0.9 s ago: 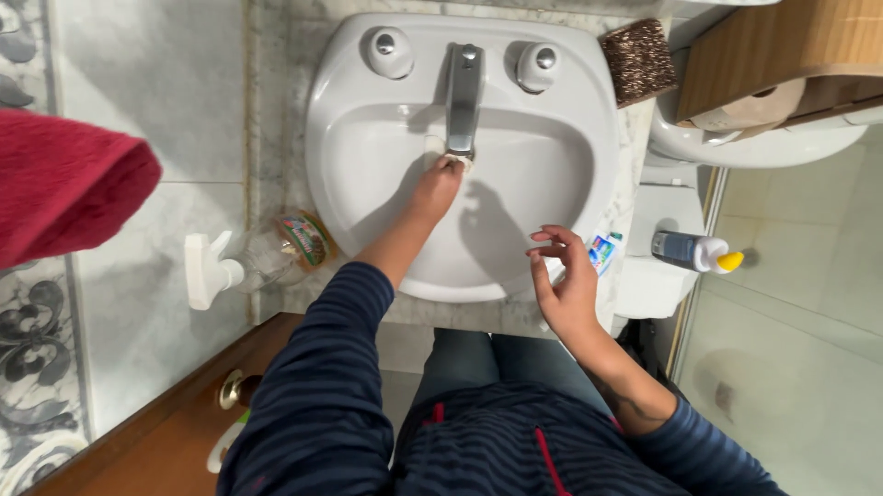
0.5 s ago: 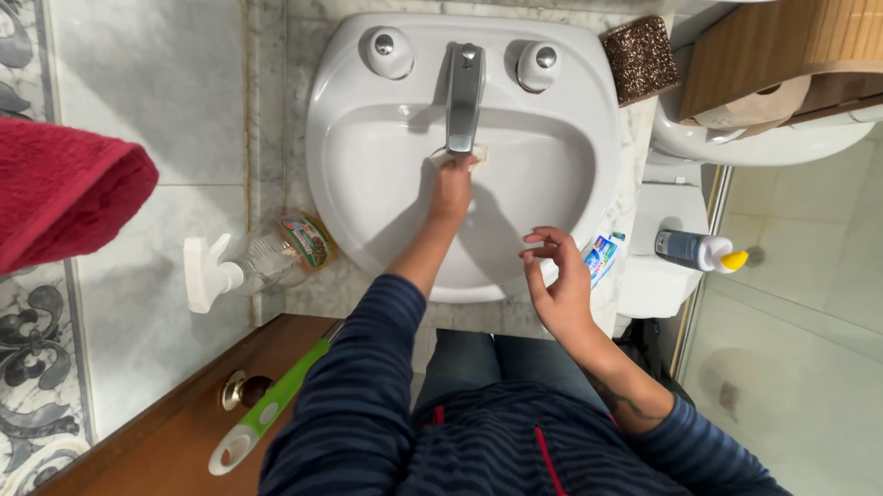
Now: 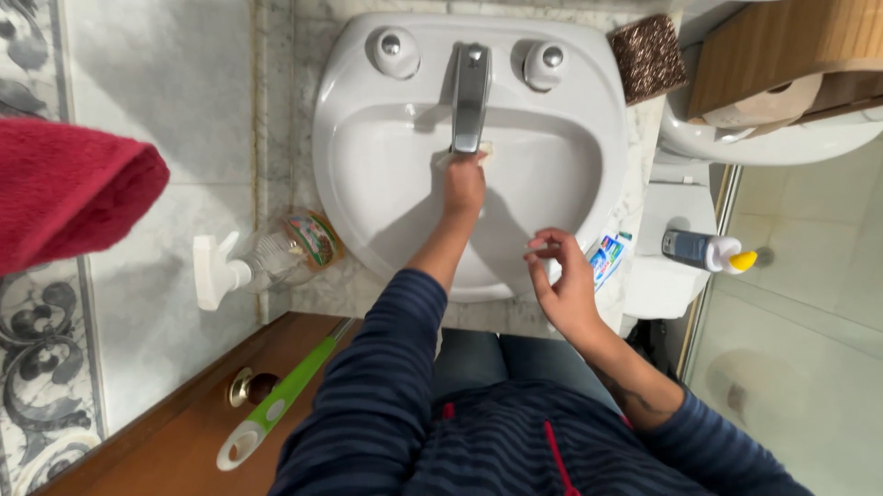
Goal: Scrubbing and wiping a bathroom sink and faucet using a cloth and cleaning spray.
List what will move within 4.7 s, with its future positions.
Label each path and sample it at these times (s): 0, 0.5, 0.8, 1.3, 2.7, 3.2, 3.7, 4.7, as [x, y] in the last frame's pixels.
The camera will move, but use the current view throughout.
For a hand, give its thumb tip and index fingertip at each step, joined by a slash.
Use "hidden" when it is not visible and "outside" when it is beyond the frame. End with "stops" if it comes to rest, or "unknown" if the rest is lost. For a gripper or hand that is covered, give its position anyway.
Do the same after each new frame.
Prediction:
small white cloth: [481, 150] [440, 135] [444, 121] [438, 136] [482, 150] [481, 166] [484, 153] [446, 133]
left hand: [477, 167]/[481, 159] [449, 157]/[453, 160] [462, 128]/[464, 138] [444, 151]/[450, 148] [477, 166]/[478, 167] [470, 176]/[475, 169] [481, 157]/[477, 163] [447, 146]/[448, 150]
right hand: [533, 257]/[538, 235] [549, 265]/[556, 245] [558, 270]/[565, 249] [564, 271]/[572, 250] [505, 211]/[507, 192] [506, 217]/[510, 200] [501, 216]/[505, 199] [509, 235]/[512, 218]

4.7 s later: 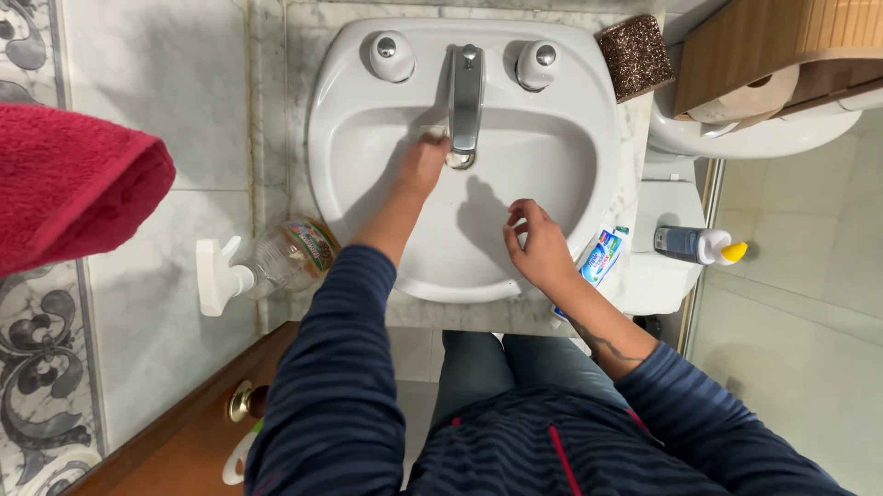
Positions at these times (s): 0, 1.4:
small white cloth: [439, 134] [469, 191]
left hand: [441, 146]/[441, 151] [464, 192]/[467, 184]
right hand: [509, 229]/[512, 212] [528, 187]/[534, 168]

